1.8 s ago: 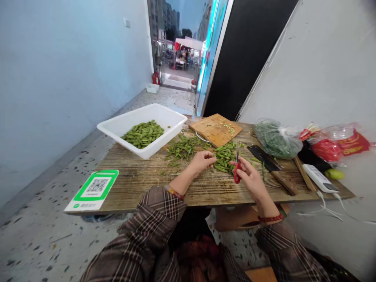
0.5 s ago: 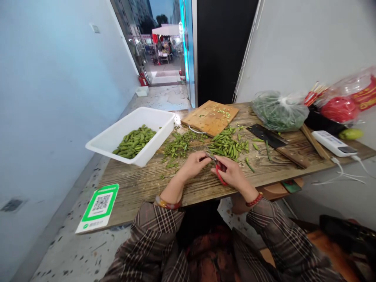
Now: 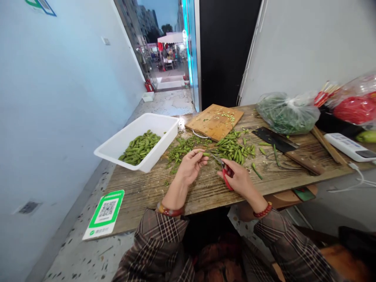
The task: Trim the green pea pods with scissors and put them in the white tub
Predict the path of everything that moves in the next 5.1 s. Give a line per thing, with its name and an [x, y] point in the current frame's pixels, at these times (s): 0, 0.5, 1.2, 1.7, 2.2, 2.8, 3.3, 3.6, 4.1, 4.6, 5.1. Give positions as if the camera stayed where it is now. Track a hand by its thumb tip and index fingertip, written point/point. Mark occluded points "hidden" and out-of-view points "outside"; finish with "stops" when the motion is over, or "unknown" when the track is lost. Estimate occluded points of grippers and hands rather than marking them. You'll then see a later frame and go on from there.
red-handled scissors: [224, 168] [225, 170] [221, 169] [224, 166] [256, 160] [232, 168] [228, 170] [228, 170] [229, 168] [230, 168] [227, 170]
green pea pod: hidden hidden hidden hidden [226, 157] [218, 159] [220, 161] [218, 162] [215, 155] [218, 156] [210, 155]
left hand: [205, 152]/[205, 151] [213, 158]/[213, 157] [208, 154]/[207, 157] [208, 151]/[207, 156] [228, 160]/[229, 161] [218, 158]/[215, 157] [222, 164]/[219, 171] [220, 163]/[218, 162] [215, 155]/[211, 152] [218, 157]/[214, 154] [215, 154]/[212, 152]
right hand: [220, 172]/[220, 160] [220, 175]/[220, 161] [219, 175]/[217, 164] [220, 171]/[218, 162] [252, 156]/[249, 152] [226, 169]/[226, 159] [222, 175]/[222, 162] [223, 174]/[221, 164] [222, 173]/[223, 160] [223, 172]/[225, 161] [222, 175]/[222, 163]

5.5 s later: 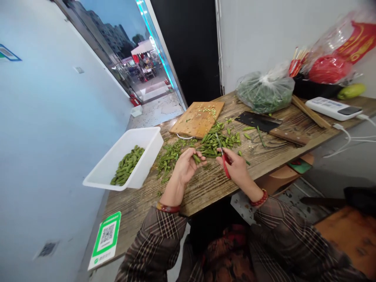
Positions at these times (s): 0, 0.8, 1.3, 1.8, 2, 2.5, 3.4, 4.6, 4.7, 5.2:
red-handled scissors: [224, 157] [241, 155] [226, 166] [217, 162] [217, 163] [206, 158] [208, 157] [207, 155] stops
green pea pod: hidden [219, 149] [200, 155] [201, 160] [199, 162] [191, 160] [191, 159] [186, 152] [187, 152] [188, 157]
left hand: [197, 150]/[197, 153] [219, 152]/[220, 152] [202, 160]/[204, 157] [203, 163]/[205, 164] [202, 163]/[204, 167] [197, 160]/[199, 163] [198, 158]/[201, 161] [186, 153]/[184, 153] [187, 153]/[185, 153] [191, 153]/[190, 155]
right hand: [216, 159]/[217, 151] [233, 157]/[233, 149] [220, 171]/[219, 159] [213, 172]/[211, 158] [213, 170]/[212, 159] [204, 167]/[201, 159] [206, 166]/[202, 159] [204, 162]/[202, 153] stops

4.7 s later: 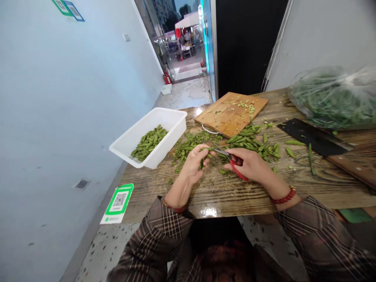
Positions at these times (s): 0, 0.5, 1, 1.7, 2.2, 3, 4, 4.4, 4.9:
red-handled scissors: [230, 158] [229, 159] [230, 160] [223, 164] [225, 163] [248, 142] [236, 157] [233, 159] [231, 160]
green pea pod: [211, 149] [210, 155] [210, 160] [206, 163] [207, 161] hidden hidden hidden hidden
left hand: [210, 150]/[208, 149] [215, 152]/[213, 153] [213, 150]/[211, 154] [210, 148]/[210, 155] [211, 148]/[208, 155] [153, 125]/[152, 122] [219, 151]/[218, 149] [222, 154]/[222, 152] [224, 158]/[221, 157]
right hand: [225, 166]/[224, 154] [224, 168]/[223, 155] [226, 166]/[224, 156] [220, 173]/[218, 159] [222, 170]/[222, 161] [240, 148]/[242, 136] [229, 162]/[228, 148] [227, 166]/[226, 153] [228, 167]/[226, 155]

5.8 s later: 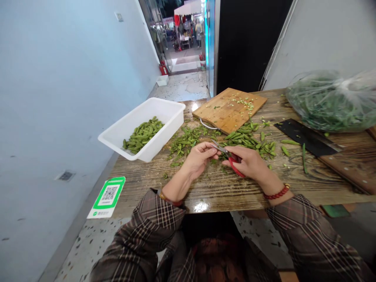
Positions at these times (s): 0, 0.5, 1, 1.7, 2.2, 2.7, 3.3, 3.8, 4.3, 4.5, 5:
red-handled scissors: [228, 156] [239, 146] [242, 144] [230, 155] [229, 157] [232, 151] [230, 153] [231, 153] [244, 141] [242, 142] [236, 147]
green pea pod: hidden hidden [226, 160] [215, 150] [216, 152] [212, 145] [215, 147] [212, 143] hidden hidden hidden
green pea pod: hidden hidden hidden hidden hidden hidden hidden hidden hidden [223, 146] [217, 142]
left hand: [219, 151]/[217, 148] [213, 146]/[212, 146] [228, 167]/[230, 164] [220, 152]/[221, 150] [222, 155]/[222, 156] [210, 144]/[206, 142] [215, 147]/[210, 146] [210, 143]/[209, 143] [224, 147]/[223, 144] [224, 151]/[226, 150] [217, 145]/[217, 144]
right hand: [224, 164]/[223, 151] [231, 152]/[232, 141] [235, 148]/[235, 137] [226, 163]/[224, 150] [225, 165]/[222, 152] [226, 159]/[227, 146] [224, 162]/[225, 149] [227, 158]/[226, 147] [236, 146]/[237, 136] [235, 146]/[236, 136] [230, 153]/[231, 142]

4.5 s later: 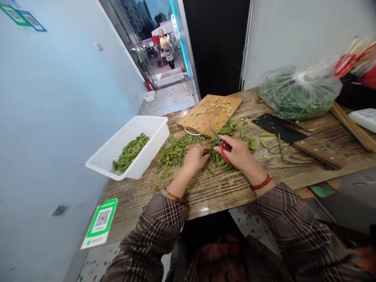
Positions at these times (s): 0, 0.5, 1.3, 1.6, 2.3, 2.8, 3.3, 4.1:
red-handled scissors: [222, 144] [218, 150] [215, 157] [216, 154] [215, 155] [218, 150] [218, 150] [212, 158]
green pea pod: [208, 151] [199, 149] [202, 155] [197, 148] [199, 151] [187, 155] hidden hidden
left hand: [210, 156]/[211, 154] [199, 152]/[200, 150] [204, 156]/[204, 156] [196, 150]/[194, 149] [199, 153]/[197, 150] [189, 149]/[189, 150] [199, 159]/[200, 159] [205, 156]/[204, 156]
right hand: [215, 149]/[216, 140] [212, 156]/[212, 146] [210, 165]/[208, 155] [210, 161]/[210, 149] [210, 163]/[210, 152] [212, 157]/[213, 147] [212, 157]/[212, 146] [210, 166]/[208, 156]

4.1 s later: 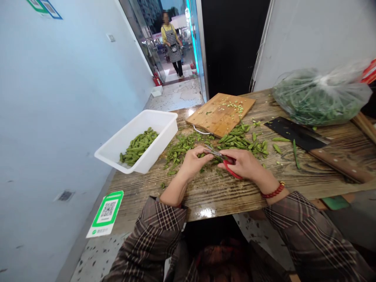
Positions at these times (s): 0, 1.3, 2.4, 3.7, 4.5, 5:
red-handled scissors: [223, 158] [225, 158] [234, 146] [226, 158] [226, 155] [226, 154]
green pea pod: hidden hidden [215, 150] [212, 153] [214, 153] [206, 147]
left hand: [216, 156]/[215, 155] [214, 153]/[208, 153] [216, 153]/[216, 153] [214, 155]/[211, 155] [215, 150]/[210, 151] [206, 146]/[203, 145]
right hand: [219, 166]/[218, 156] [219, 165]/[219, 155] [227, 151]/[227, 141] [221, 164]/[220, 156] [220, 163]/[220, 150] [221, 160]/[221, 149]

